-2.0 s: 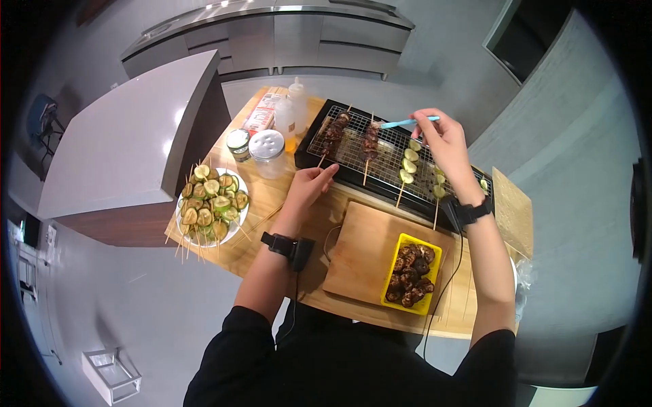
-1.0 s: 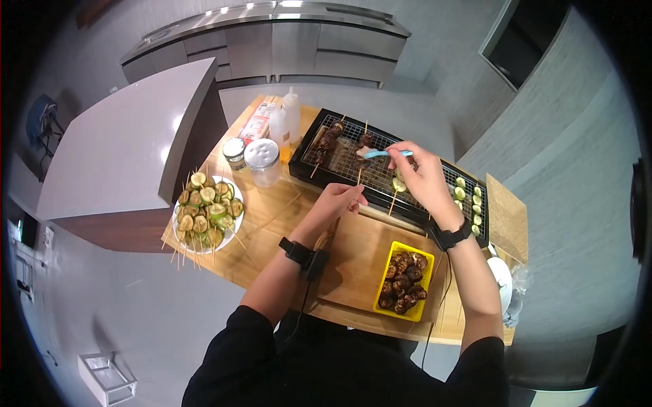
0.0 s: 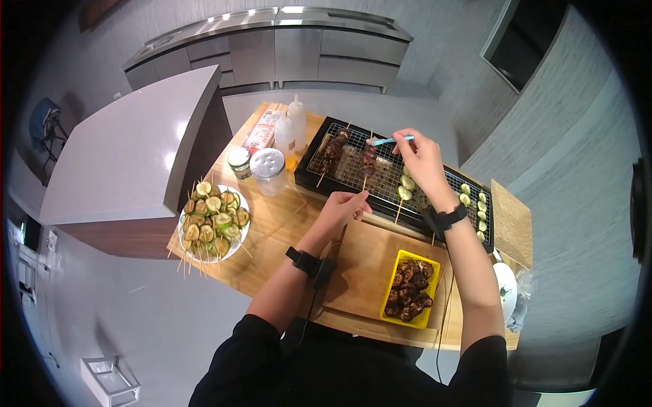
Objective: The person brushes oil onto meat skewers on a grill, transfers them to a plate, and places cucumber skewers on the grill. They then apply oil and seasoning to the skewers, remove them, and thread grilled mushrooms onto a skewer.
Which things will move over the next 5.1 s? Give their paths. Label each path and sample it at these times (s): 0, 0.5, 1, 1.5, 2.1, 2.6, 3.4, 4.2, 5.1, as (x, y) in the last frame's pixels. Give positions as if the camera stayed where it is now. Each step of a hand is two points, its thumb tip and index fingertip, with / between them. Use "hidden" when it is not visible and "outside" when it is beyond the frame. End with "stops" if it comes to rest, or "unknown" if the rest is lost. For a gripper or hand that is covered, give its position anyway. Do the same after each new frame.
light blue basting brush: (390, 140) (388, 165) (386, 170) (382, 159) (386, 140) (386, 159) (388, 171) (410, 160) (399, 165)
right hand: (396, 138)/(395, 138) (398, 161)/(398, 159) (394, 175)/(393, 171) (391, 156)/(389, 154) (392, 140)/(391, 139) (395, 156)/(393, 156) (401, 169)/(397, 168) (426, 160)/(419, 158) (406, 168)/(403, 166)

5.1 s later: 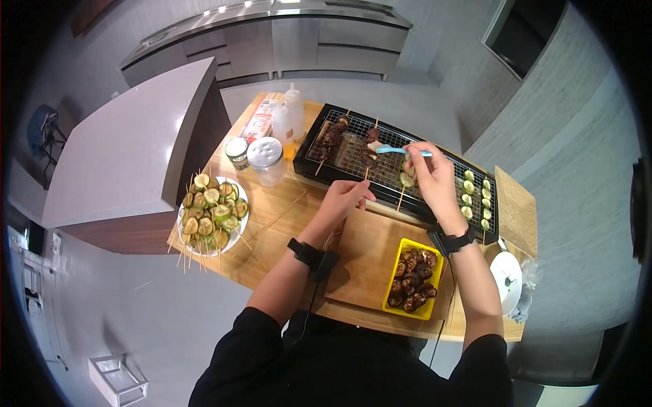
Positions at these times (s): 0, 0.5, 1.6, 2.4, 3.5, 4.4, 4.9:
light blue basting brush: (399, 151) (397, 136) (392, 132) (392, 153) (390, 164) (393, 150) (394, 136)
right hand: (407, 154)/(404, 152) (406, 134)/(403, 135) (403, 124)/(401, 126) (404, 149)/(401, 148) (403, 164)/(400, 162) (407, 143)/(403, 143) (406, 131)/(401, 132)

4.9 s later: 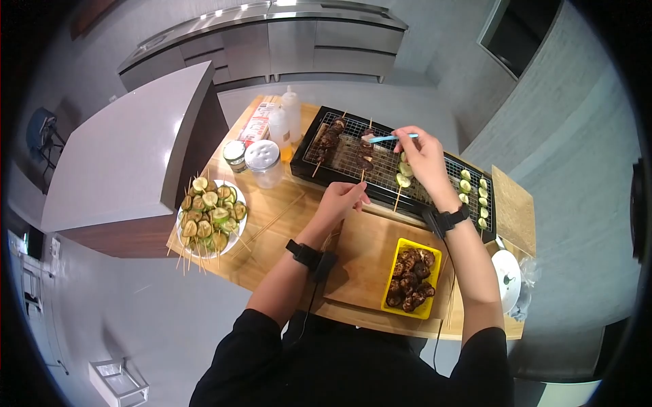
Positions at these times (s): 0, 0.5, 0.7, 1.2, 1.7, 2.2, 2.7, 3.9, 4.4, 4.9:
light blue basting brush: (390, 137) (396, 129) (396, 133) (391, 167) (480, 165) (477, 169) (450, 169) (437, 171) (440, 164) (439, 156)
left hand: (364, 183)/(365, 202) (364, 183)/(365, 203) (364, 183)/(365, 203) (364, 183)/(365, 201) (373, 201)/(365, 221) (405, 205)/(400, 222) (402, 198)/(405, 218) (402, 202)/(398, 223) stops
right hand: (401, 131)/(397, 133) (404, 126)/(400, 129) (404, 129)/(399, 131) (405, 163)/(400, 162) (503, 171)/(491, 167) (492, 172)/(483, 169) (462, 170)/(456, 169) (448, 171)/(442, 169) (451, 165)/(444, 163) (449, 156)/(443, 154)

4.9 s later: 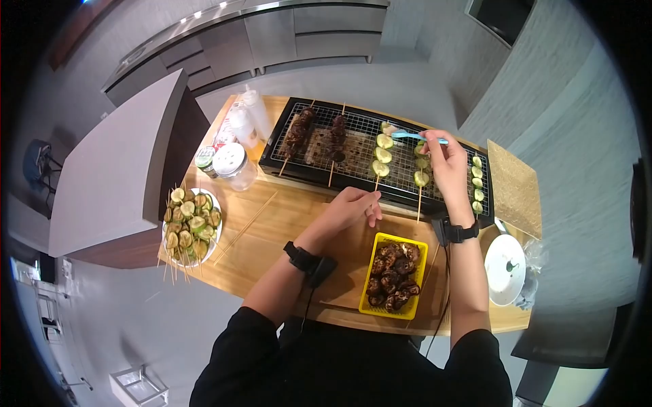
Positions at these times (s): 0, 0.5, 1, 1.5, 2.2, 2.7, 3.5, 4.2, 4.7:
light blue basting brush: (416, 136) (412, 131) (412, 135) (407, 152) (411, 171) (405, 175) (409, 153) (423, 173) (429, 175)
right hand: (427, 136)/(421, 134) (425, 127)/(419, 128) (425, 135)/(419, 134) (422, 152)/(416, 150) (424, 173)/(418, 171) (422, 171)/(415, 169) (422, 153)/(415, 150) (444, 173)/(435, 173) (450, 178)/(441, 178)

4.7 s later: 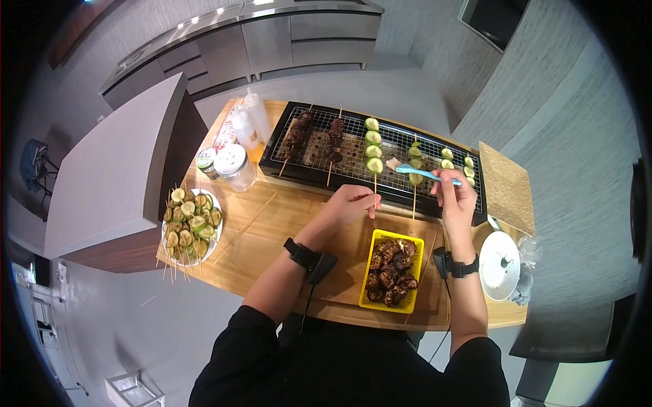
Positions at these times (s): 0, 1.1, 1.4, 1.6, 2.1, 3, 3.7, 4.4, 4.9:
light blue basting brush: (423, 173) (403, 168) (406, 160) (404, 159) (403, 150) (397, 133) (399, 122) (402, 132) (407, 145)
right hand: (443, 174)/(434, 175) (414, 169)/(410, 167) (415, 162)/(411, 161) (414, 158)/(410, 157) (412, 151)/(408, 151) (405, 130)/(401, 132) (406, 122)/(403, 124) (411, 134)/(406, 133) (418, 147)/(412, 147)

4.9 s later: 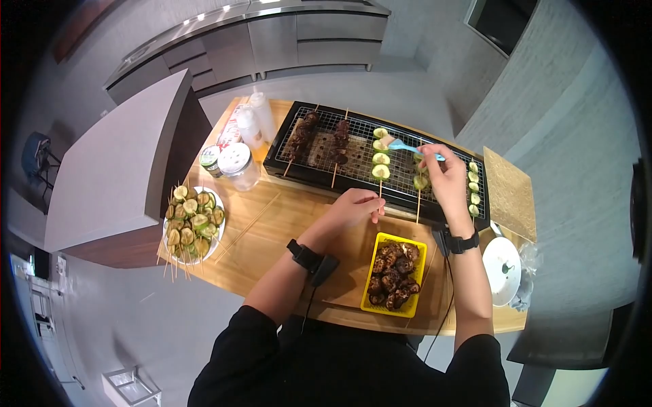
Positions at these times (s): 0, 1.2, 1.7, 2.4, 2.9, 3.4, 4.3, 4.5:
light blue basting brush: (413, 149) (411, 188) (486, 168) (473, 178) (466, 191) (461, 191) (457, 184) (458, 177)
skewer of cucumber slices: (381, 158) (382, 158) (394, 160) (405, 163) stops
left hand: (383, 201)/(381, 214) (383, 201)/(380, 213) (387, 201)/(379, 217) (425, 232)/(419, 227) (415, 227)/(406, 218) (429, 220)/(426, 220) stops
right hand: (424, 151)/(418, 151) (424, 192)/(418, 190) (499, 180)/(496, 175) (485, 178)/(481, 173) (474, 184)/(473, 185) (466, 187)/(464, 186) (469, 180)/(463, 177) (469, 175)/(464, 172)

